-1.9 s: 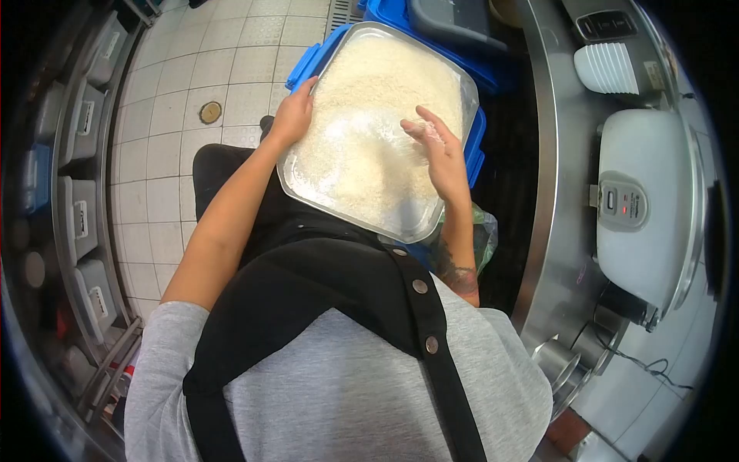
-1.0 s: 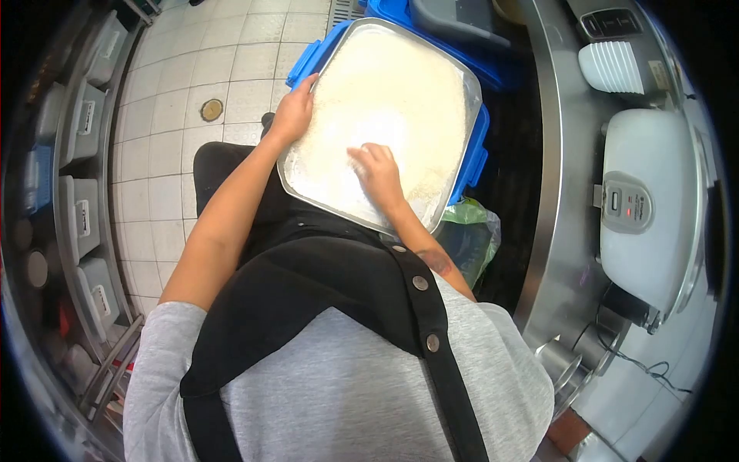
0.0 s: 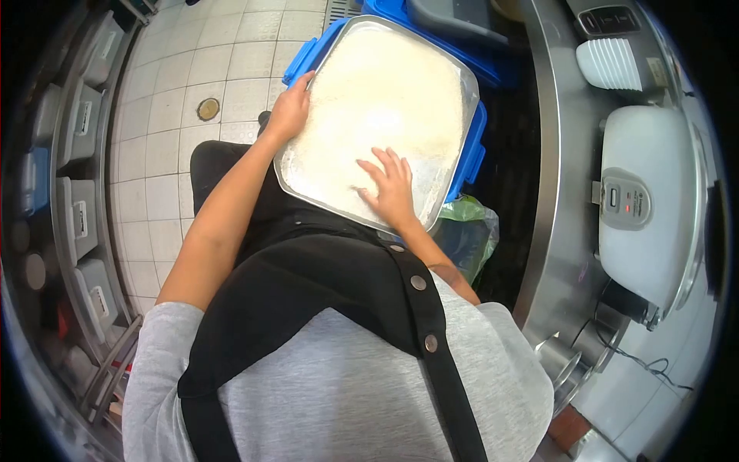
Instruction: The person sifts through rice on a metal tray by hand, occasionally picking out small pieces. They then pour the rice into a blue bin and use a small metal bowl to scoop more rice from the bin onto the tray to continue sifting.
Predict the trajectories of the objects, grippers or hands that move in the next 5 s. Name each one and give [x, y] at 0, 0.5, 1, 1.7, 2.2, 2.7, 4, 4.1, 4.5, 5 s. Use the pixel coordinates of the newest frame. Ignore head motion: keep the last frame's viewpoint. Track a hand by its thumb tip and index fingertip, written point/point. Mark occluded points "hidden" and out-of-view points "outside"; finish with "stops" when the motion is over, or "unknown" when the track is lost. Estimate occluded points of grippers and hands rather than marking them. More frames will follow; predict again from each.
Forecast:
right hand: [366, 184]/[380, 154] [361, 173]/[354, 159] [435, 141]/[433, 113] [408, 154]/[400, 140] [444, 138]/[436, 105] [372, 134]/[383, 120] [344, 136]/[333, 119] [375, 110]/[372, 95] [378, 154]/[373, 143] [431, 138]/[423, 99]

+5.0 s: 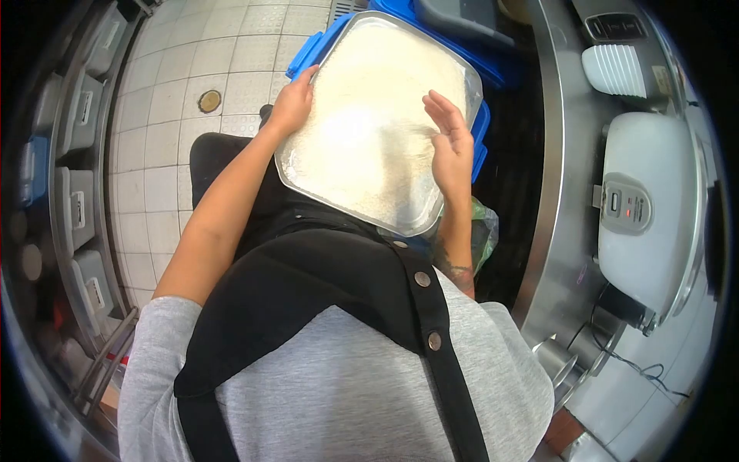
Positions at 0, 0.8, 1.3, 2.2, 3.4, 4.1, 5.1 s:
right hand: [435, 136]/[429, 96] [374, 137]/[374, 125] [428, 149]/[434, 119] [390, 131]/[405, 114] [409, 145]/[425, 133] [444, 122]/[434, 109] [441, 116]/[435, 86]

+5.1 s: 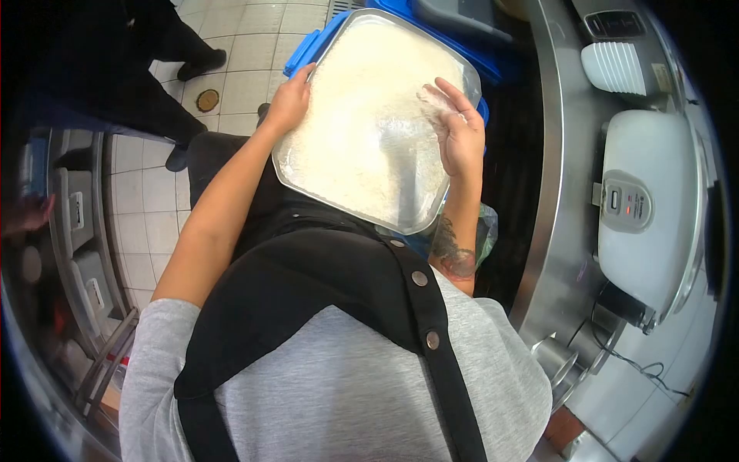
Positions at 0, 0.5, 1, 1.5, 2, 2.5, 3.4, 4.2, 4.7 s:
left hand: [307, 83]/[311, 65] [306, 83]/[311, 65] [307, 82]/[313, 67] [307, 83]/[311, 66] [306, 84]/[312, 67] [306, 83]/[313, 66] [309, 82]/[315, 64] [330, 128]/[322, 78] [304, 98]/[312, 76]
right hand: [439, 113]/[433, 83] [355, 83]/[359, 67] [369, 73]/[373, 59] [392, 140]/[384, 122] [394, 114]/[397, 100] [361, 112]/[354, 92] [392, 136]/[395, 107] [362, 126]/[367, 109] [415, 128]/[409, 99]

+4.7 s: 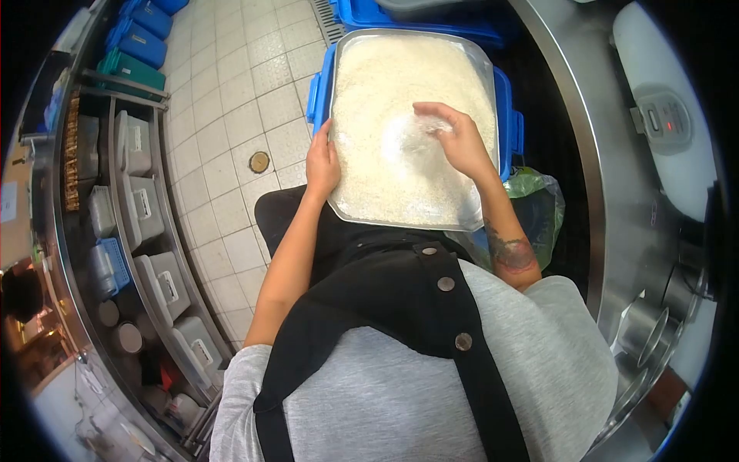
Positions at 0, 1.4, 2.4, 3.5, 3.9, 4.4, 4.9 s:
left hand: [331, 142]/[328, 121] [359, 154]/[329, 120] [330, 141]/[330, 120] unknown
right hand: [435, 133]/[417, 108] [418, 125]/[412, 116] [397, 134]/[394, 127] [445, 140]/[453, 132] [406, 172]/[405, 145] [388, 183]/[381, 164] [434, 142]/[422, 127]

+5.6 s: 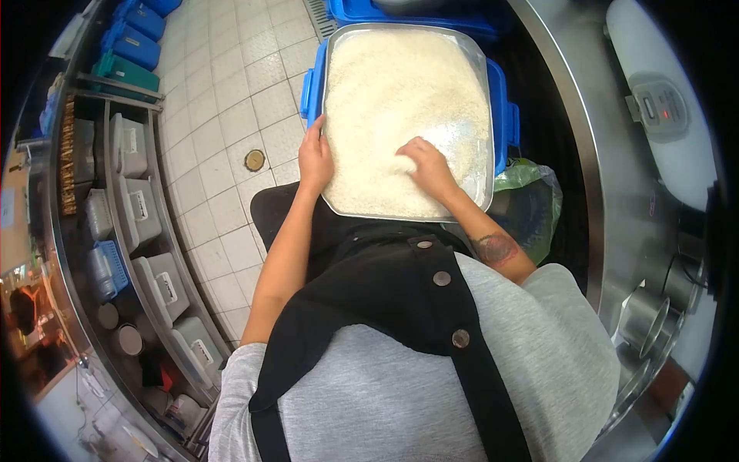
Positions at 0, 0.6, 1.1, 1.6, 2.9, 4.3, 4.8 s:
right hand: [407, 160]/[404, 142] [401, 125]/[403, 108] [409, 87]/[392, 75] [362, 123]/[362, 106] [351, 60]/[352, 46] [411, 121]/[417, 104] [415, 78]/[399, 70]

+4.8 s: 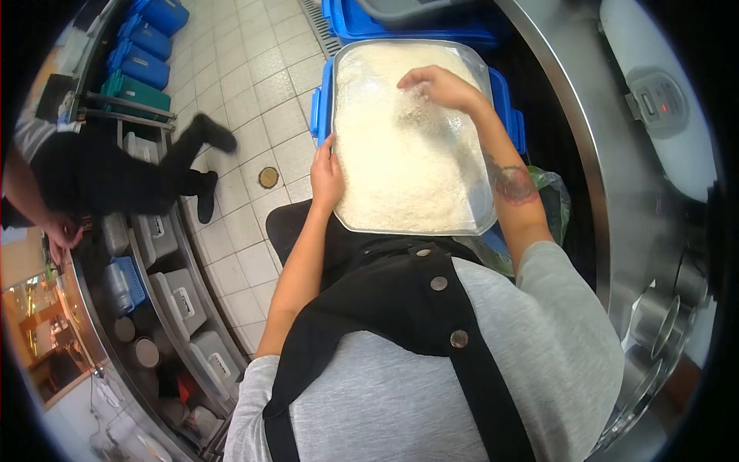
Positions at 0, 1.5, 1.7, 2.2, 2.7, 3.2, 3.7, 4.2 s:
right hand: [418, 93]/[402, 86] [442, 83]/[449, 66] [427, 108]/[433, 90] [426, 86]/[410, 77] [397, 80]/[408, 58] [419, 100]/[404, 87] [382, 52]/[385, 47] [372, 125]/[368, 111]

